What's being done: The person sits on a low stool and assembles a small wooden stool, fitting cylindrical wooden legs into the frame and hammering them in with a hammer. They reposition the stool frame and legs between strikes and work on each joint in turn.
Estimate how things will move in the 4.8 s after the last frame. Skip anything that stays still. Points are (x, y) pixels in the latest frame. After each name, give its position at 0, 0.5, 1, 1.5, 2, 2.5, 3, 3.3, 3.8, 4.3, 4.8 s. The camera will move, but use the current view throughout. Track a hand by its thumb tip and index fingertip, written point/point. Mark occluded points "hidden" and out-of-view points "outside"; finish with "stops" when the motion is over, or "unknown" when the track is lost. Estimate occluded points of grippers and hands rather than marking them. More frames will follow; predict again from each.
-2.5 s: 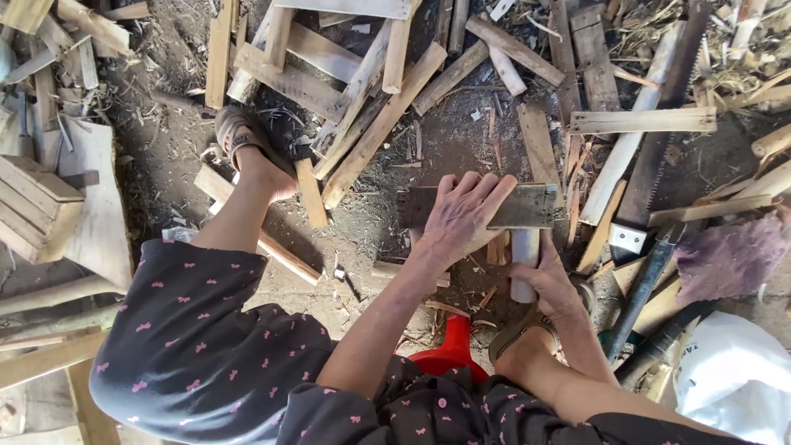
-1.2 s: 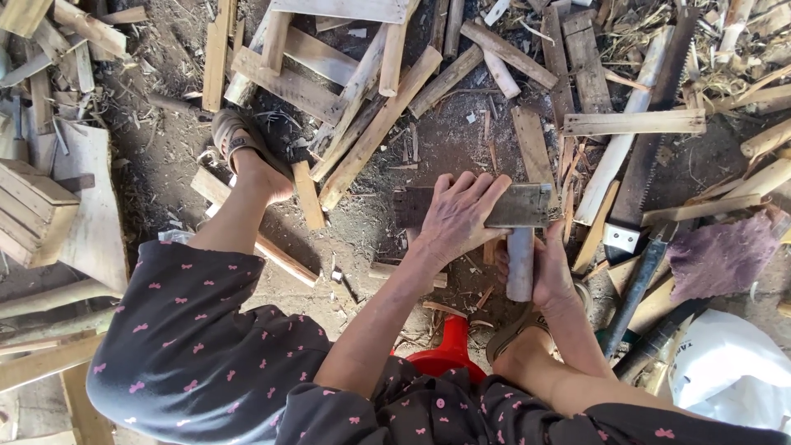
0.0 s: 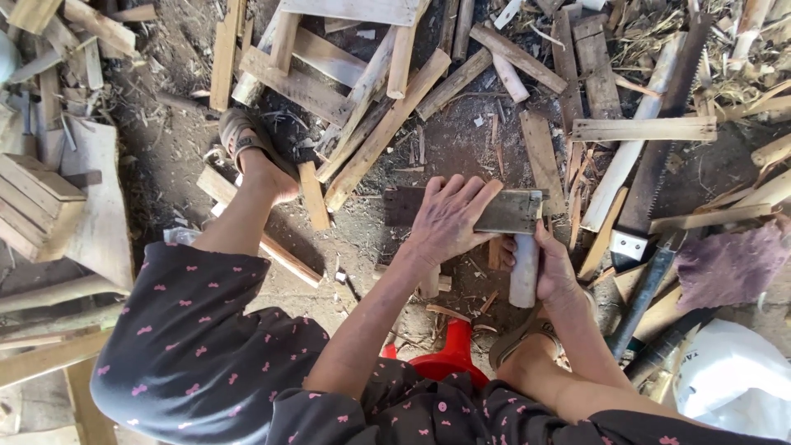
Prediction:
dark weathered plank: (463, 209) (368, 178) (368, 175) (445, 200) (450, 208) (473, 213) stops
left hand: (496, 235)/(499, 187) (395, 190)/(359, 153) (391, 188)/(352, 165) (482, 211)/(486, 159) (476, 217)/(499, 179) (497, 225)/(518, 187) (494, 223)/(513, 188) (500, 232)/(517, 185) (512, 245)/(518, 185) stops
right hand: (544, 215)/(511, 228) (545, 218)/(506, 218) (534, 221)/(508, 216) (496, 248)/(514, 224) (503, 260)/(516, 225) (502, 255)/(513, 235) (501, 256)/(518, 233) (503, 256)/(517, 231) stops

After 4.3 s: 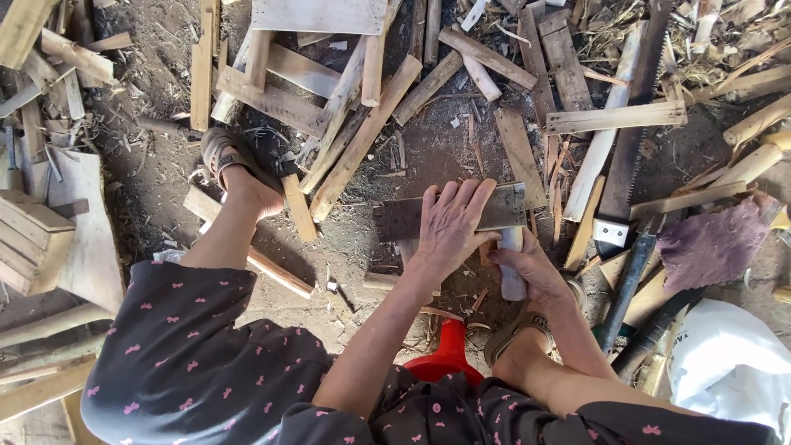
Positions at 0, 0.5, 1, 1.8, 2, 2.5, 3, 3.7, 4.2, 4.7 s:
short pale round stick: (481, 77) (481, 77) (481, 77) (481, 77) (479, 73) (547, 220) (535, 246) (536, 297) stops
right hand: (485, 257)/(497, 237) (486, 260)/(497, 235) (572, 224)/(562, 217) (477, 112)/(485, 96) (485, 111)/(484, 98) (521, 222)/(530, 213) (517, 247)/(515, 230) (516, 280)/(527, 266) (509, 284)/(522, 264) (510, 283)/(519, 268)

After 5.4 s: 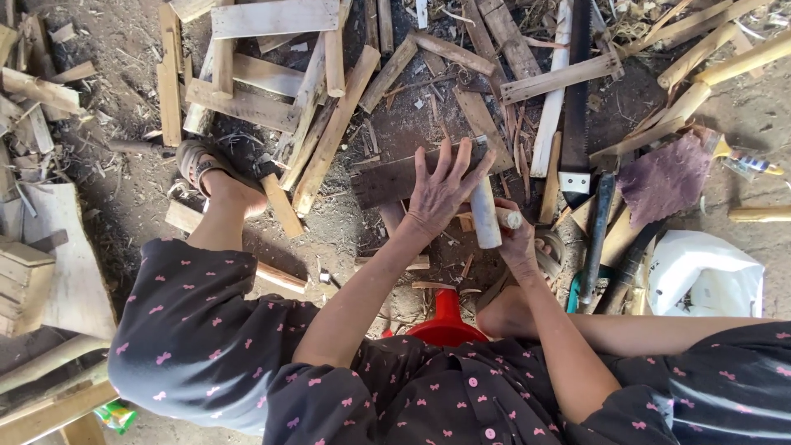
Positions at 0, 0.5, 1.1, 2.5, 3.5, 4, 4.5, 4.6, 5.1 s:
short pale round stick: (507, 219) hidden hidden (461, 220) (460, 218) (463, 216) (460, 211) (462, 214) (473, 223)
brown round stick: (388, 74) (388, 74) (388, 74) (388, 74) (388, 74) (388, 74) (408, 80) (395, 78) (415, 174)
left hand: (469, 198)/(489, 153) (465, 203)/(479, 147) (452, 176)/(477, 142) (504, 234)/(482, 211) (515, 245)/(479, 215) (384, 77)/(380, 67) (385, 104)/(384, 95) (386, 104)/(380, 88) (468, 187)/(448, 171)
right hand: (484, 215)/(490, 199) (450, 199)/(459, 202) (450, 205)/(456, 205) (487, 232)/(486, 226) (486, 243)/(476, 220) (479, 229)/(471, 211) (474, 221)/(465, 206) (473, 223)/(466, 209) (531, 176)/(510, 174)

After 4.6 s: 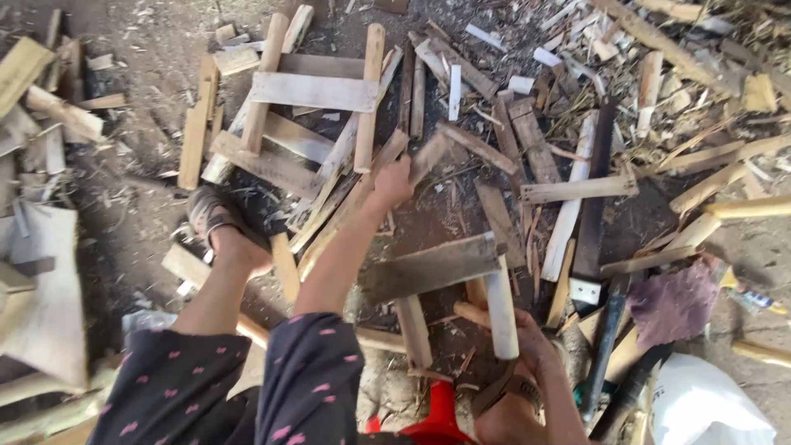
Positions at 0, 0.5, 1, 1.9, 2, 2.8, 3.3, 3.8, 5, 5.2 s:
short pale round stick: (475, 314) (489, 334) (489, 334) hidden hidden hidden hidden (488, 314) (478, 291) (473, 286)
brown round stick: (423, 162) (443, 293) (473, 308) (463, 282) (463, 280) hidden hidden (457, 290) stops
left hand: (410, 184)/(406, 169) (495, 314)/(476, 291) (478, 322)/(470, 304) (481, 287)/(479, 281) (481, 285)/(479, 277) (491, 284)/(482, 267) (478, 282)/(471, 275) (490, 330)/(480, 297) (485, 292)/(475, 273) (484, 326)/(486, 309)
right hand: (485, 322)/(478, 305) (552, 295)/(528, 283) (512, 305)/(508, 289) (507, 304)/(507, 287) (508, 305)/(509, 288) (509, 301)/(504, 291) (508, 301)/(502, 293) (512, 296)/(502, 289) (489, 316)/(498, 297) (492, 308)/(502, 290)

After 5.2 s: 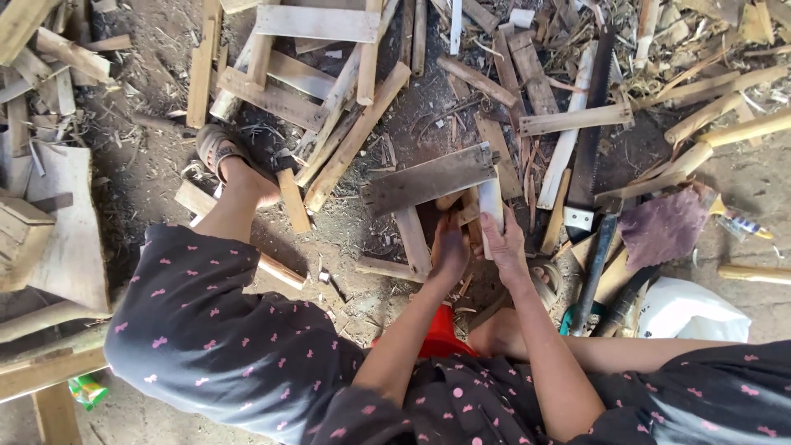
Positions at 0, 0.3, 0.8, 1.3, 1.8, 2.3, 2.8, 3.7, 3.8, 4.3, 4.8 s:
dark weathered plank: (430, 179) (430, 179) (436, 183) (445, 182) (444, 183) (445, 184) (445, 176) (449, 179) (448, 176) (446, 188) (446, 188)
short pale round stick: (467, 214) (468, 221) (470, 241) stops
long tan round stick: (419, 36) (419, 36) (419, 36) (419, 36) (419, 36) (419, 36) (419, 36) (474, 100) (493, 105) (610, 203) (523, 264)
grey-brown wooden stick: (477, 80) (477, 80) (477, 80) (477, 80) (477, 80) (477, 80) (472, 66) (501, 87) stops
left hand: (477, 247)/(479, 230) (498, 221)/(486, 194) (484, 203)/(478, 153) (492, 202)/(481, 153) (496, 200)/(479, 153) (496, 195)/(475, 155) (496, 183)/(475, 142) (497, 174)/(479, 145) (501, 176)/(477, 142) (472, 228)/(475, 223) (487, 215)/(482, 205)
right hand: (482, 213)/(493, 204) (484, 212)/(491, 204) (487, 213)/(493, 206) (486, 213)/(490, 205) (527, 212)/(502, 209) (518, 142)/(518, 133) (474, 94)/(471, 81) (498, 111)/(487, 101) (524, 116)/(515, 105) (644, 199)/(621, 204) (518, 218)/(525, 231)

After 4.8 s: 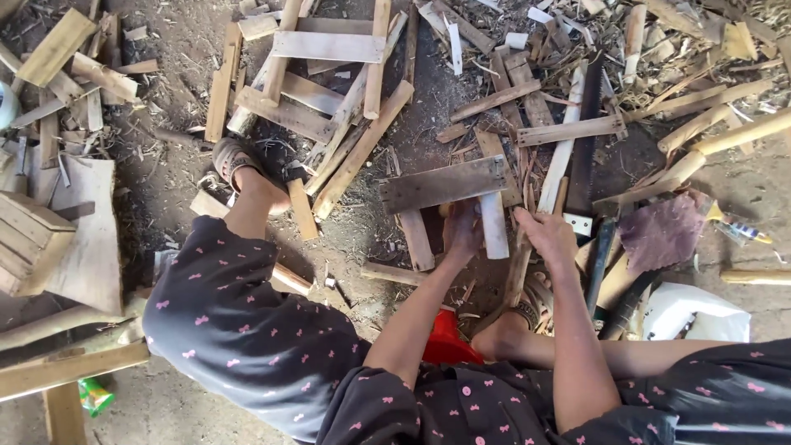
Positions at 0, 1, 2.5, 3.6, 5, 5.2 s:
brown round stick: (446, 210) (445, 255) (433, 305) stops
long tan round stick: (520, 262) (542, 237) hidden hidden hidden hidden
left hand: (484, 214)/(479, 205) (488, 288)/(476, 266) (467, 220)/(456, 195) (472, 216)/(464, 206) (494, 209)/(480, 146) (487, 199)/(474, 154)
right hand: (513, 214)/(521, 229) (552, 205)/(550, 218) (499, 210)/(492, 212) (497, 220)/(488, 215) stops

